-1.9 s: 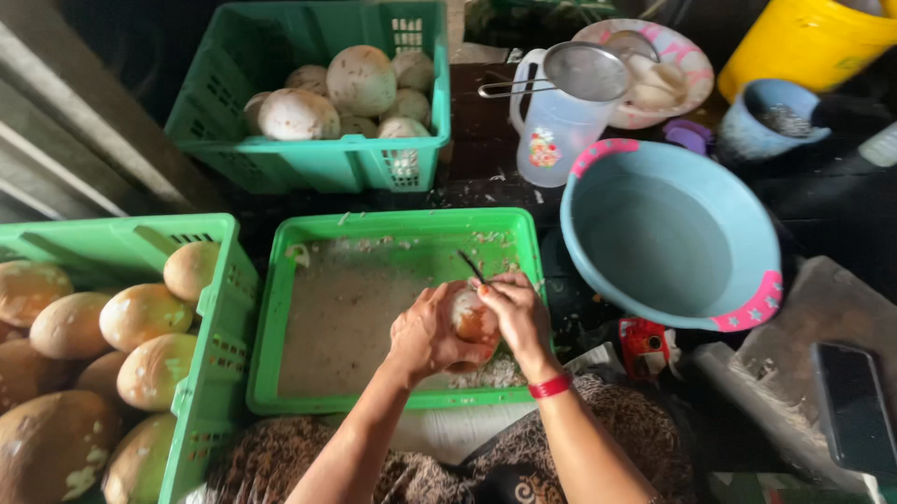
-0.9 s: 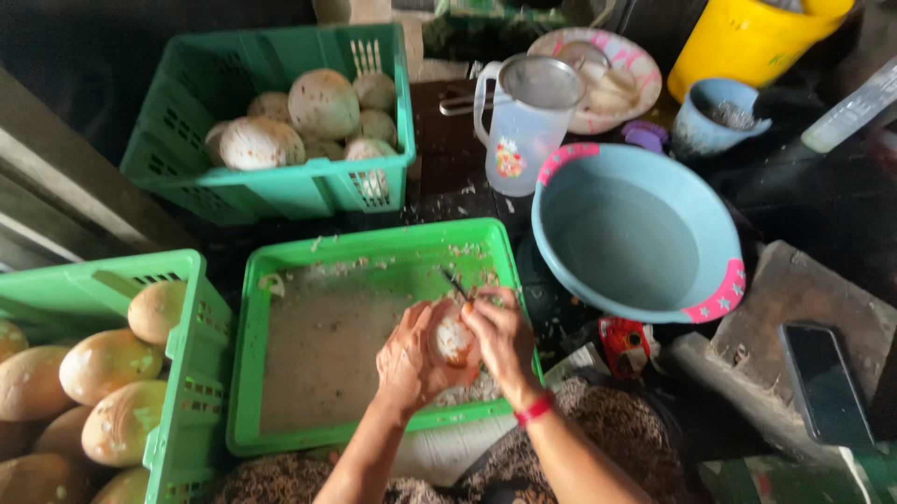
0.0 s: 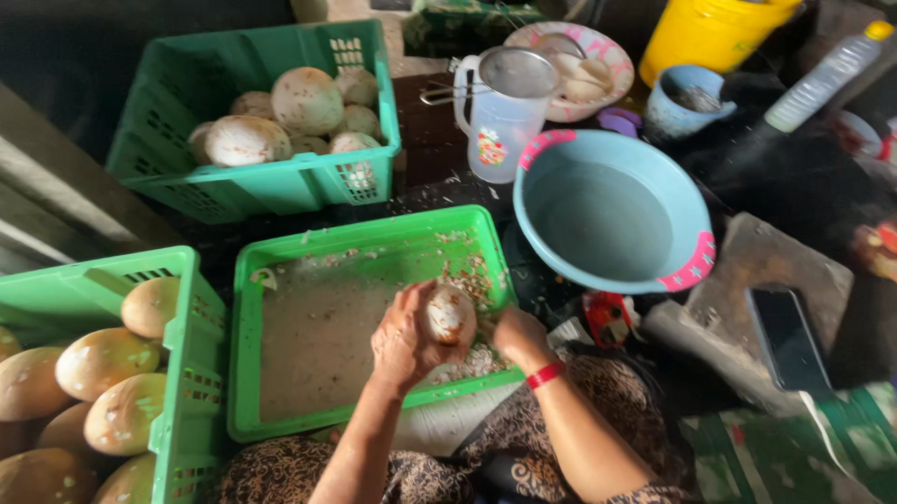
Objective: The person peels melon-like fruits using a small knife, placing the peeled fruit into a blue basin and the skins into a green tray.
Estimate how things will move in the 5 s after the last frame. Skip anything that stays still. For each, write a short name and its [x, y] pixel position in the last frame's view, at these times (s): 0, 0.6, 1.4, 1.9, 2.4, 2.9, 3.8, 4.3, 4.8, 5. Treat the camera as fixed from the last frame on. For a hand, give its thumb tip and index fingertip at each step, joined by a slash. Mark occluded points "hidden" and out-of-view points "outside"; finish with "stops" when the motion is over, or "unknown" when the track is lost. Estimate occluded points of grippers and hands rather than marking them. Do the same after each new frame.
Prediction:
small black-handled peeling knife: [489, 322] [514, 350] [467, 347] [450, 281] [423, 308] [417, 299] [447, 278] [428, 293] [458, 265] [465, 264]
left hand: [467, 355]/[435, 281] [465, 349]/[433, 282] [473, 346]/[437, 284] [455, 367]/[428, 294] [463, 356]/[434, 284] [455, 341]/[435, 295] [469, 346]/[439, 278] [460, 335]/[438, 278] [469, 348]/[447, 281] [468, 354]/[444, 279]
right hand: [485, 330]/[487, 333] [550, 433]/[551, 388] [473, 332]/[483, 330] [458, 301]/[451, 306] [440, 324]/[439, 316] [441, 318]/[438, 312] [454, 300]/[452, 303] [443, 311]/[444, 308] [460, 281]/[450, 280] [468, 285]/[456, 280]

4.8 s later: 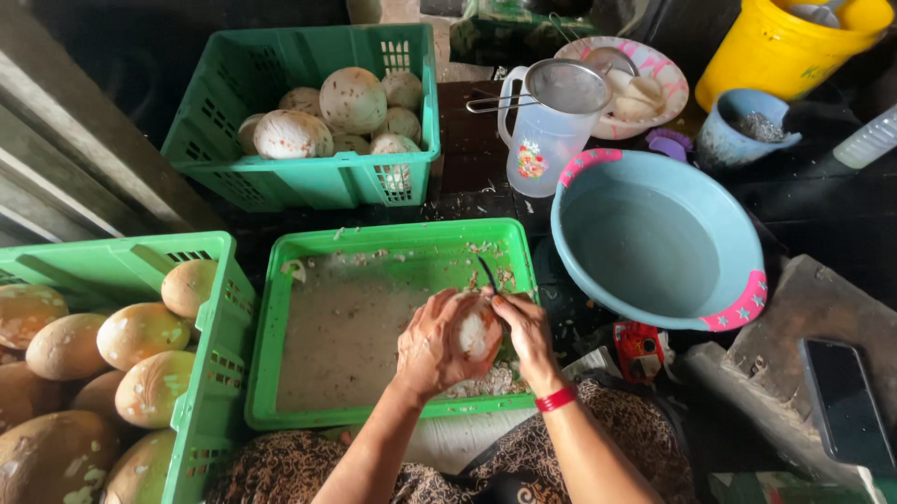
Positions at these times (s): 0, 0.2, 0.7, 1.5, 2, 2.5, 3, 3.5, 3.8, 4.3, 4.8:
small black-handled peeling knife: [491, 280] [498, 280] [478, 284] [502, 277] [488, 285] [499, 275] [487, 276] [470, 294] [463, 292] [493, 282] [488, 280]
left hand: [494, 367]/[478, 295] [492, 373]/[475, 293] [495, 366]/[474, 292] [488, 378]/[478, 296] [498, 353]/[484, 286] [501, 354]/[482, 291] [503, 351]/[471, 291] [492, 343]/[456, 295] [491, 353]/[462, 300] [489, 348]/[458, 292] [494, 353]/[444, 278]
right hand: [491, 297]/[481, 294] [499, 302]/[487, 295] [487, 307]/[486, 310] [503, 295]/[494, 284] [492, 311]/[486, 297] [502, 295]/[491, 293] [493, 290]/[487, 291] [477, 315]/[474, 313] [474, 312]/[475, 310] [496, 294]/[489, 295] [492, 302]/[486, 294]

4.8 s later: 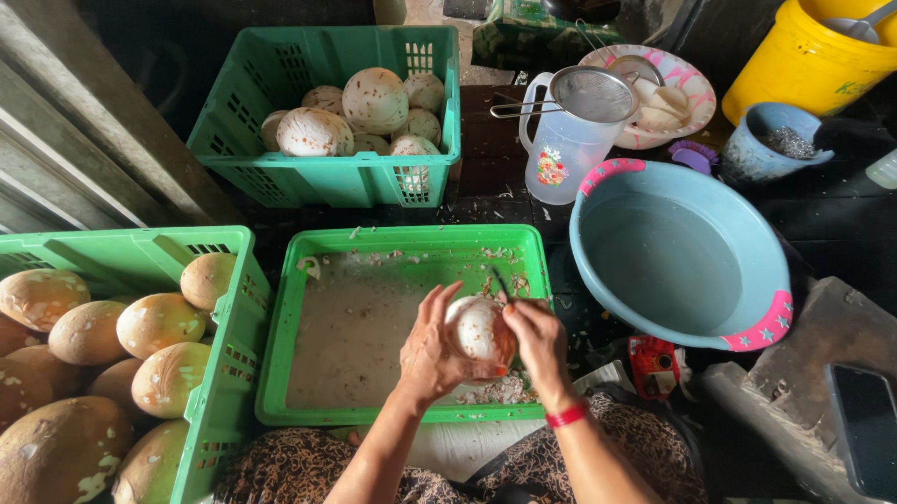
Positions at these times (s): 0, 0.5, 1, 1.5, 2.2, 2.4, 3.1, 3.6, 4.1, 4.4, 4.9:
small black-handled peeling knife: [503, 288] [476, 321] [473, 304] [496, 281] [484, 299] [500, 282] [522, 285] [503, 299] [509, 280] [520, 280] [521, 279]
left hand: [508, 363]/[460, 284] [499, 367]/[478, 300] [512, 375]/[477, 298] [510, 380]/[487, 297] [504, 368]/[486, 306] [510, 377]/[495, 302] [510, 374]/[487, 299] [498, 353]/[476, 282] [515, 364]/[493, 297] [518, 367]/[492, 295] [512, 369]/[480, 307]
right hand: [507, 311]/[501, 302] [490, 334]/[486, 320] [489, 326]/[481, 319] [505, 297]/[501, 295] [495, 318]/[493, 305] [506, 301]/[497, 303] [520, 307]/[509, 297] [505, 313]/[500, 317] [514, 295]/[506, 294] [527, 298]/[507, 295] [522, 294]/[514, 286]

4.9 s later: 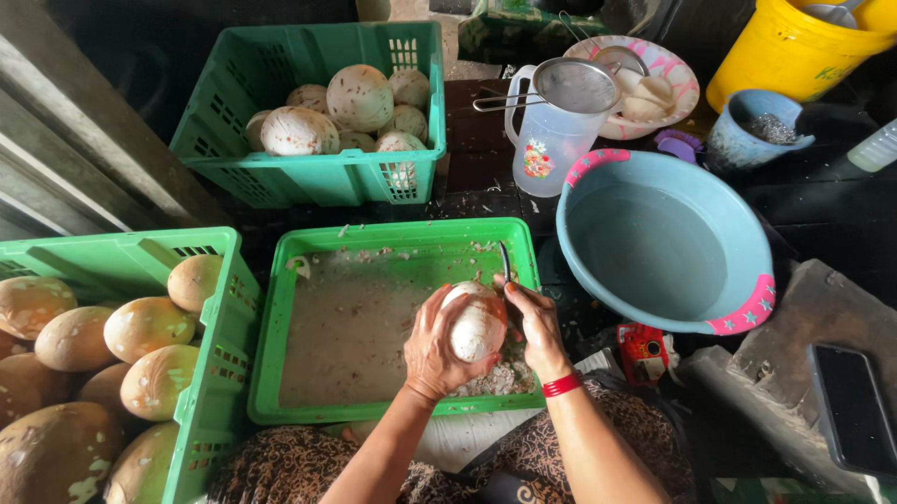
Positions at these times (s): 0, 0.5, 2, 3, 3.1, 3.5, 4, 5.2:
small black-handled peeling knife: [506, 267] [466, 293] [475, 278] [508, 274] [487, 290] [501, 263] [505, 268] [507, 270]
left hand: [499, 357]/[465, 296] [497, 343]/[473, 281] [507, 359]/[474, 282] [505, 355]/[476, 284] [491, 353]/[475, 282] [503, 352]/[480, 283] [496, 337]/[456, 277] [487, 361]/[480, 295]
right hand: [507, 283]/[500, 274] [477, 315]/[478, 302] [485, 300]/[487, 298] [506, 291]/[496, 296] [488, 309]/[486, 307] [501, 285]/[492, 285] [497, 286]/[492, 280] [505, 287]/[494, 281]

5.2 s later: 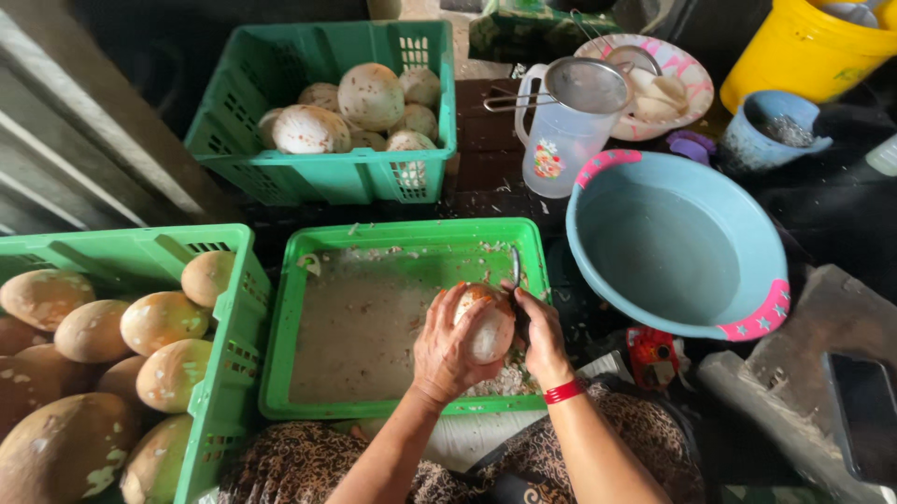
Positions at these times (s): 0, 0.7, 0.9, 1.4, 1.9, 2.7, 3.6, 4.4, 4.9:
small black-handled peeling knife: [516, 272] [510, 267] [513, 266] [494, 271] [489, 269] [506, 283] [469, 297] [467, 298] [486, 269]
left hand: [494, 362]/[489, 296] [496, 342]/[481, 279] [503, 340]/[483, 275] [506, 336]/[482, 274] [508, 344]/[482, 281] [468, 312]/[474, 276] [462, 313]/[470, 286] [494, 340]/[472, 280] [503, 351]/[483, 286]
right hand: [513, 289]/[503, 283] [510, 286]/[498, 283] [511, 286]/[506, 276] [500, 290]/[494, 278] [497, 288]/[495, 297] [506, 297]/[502, 318] [483, 317]/[479, 297] [482, 314]/[476, 302] [496, 282]/[494, 286]

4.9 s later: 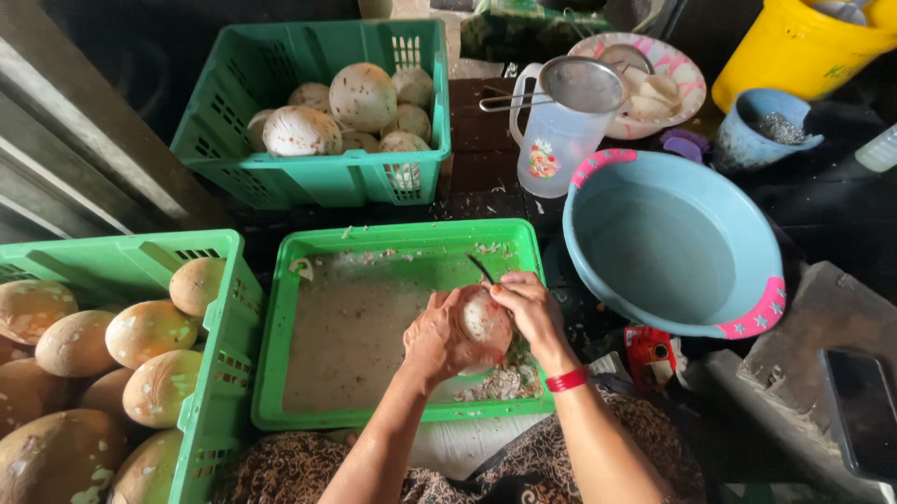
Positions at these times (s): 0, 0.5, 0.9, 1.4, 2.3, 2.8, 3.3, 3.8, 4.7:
small black-handled peeling knife: [484, 273] [508, 270] [512, 272] [489, 279] [504, 271] [506, 271] [488, 289] [479, 282] [508, 268]
left hand: [503, 358]/[481, 292] [497, 349]/[462, 286] [500, 353]/[465, 288] [506, 351]/[480, 286] [495, 369]/[487, 299] [508, 357]/[485, 282] [506, 352]/[479, 283] [512, 368]/[483, 288] [493, 344]/[452, 270]
right hand: [493, 287]/[492, 290] [504, 287]/[494, 283] [512, 299]/[504, 288] [491, 300]/[491, 311] [502, 285]/[486, 290] [508, 289]/[501, 281] [494, 309]/[496, 315] [490, 301]/[489, 300] [507, 280]/[498, 282]

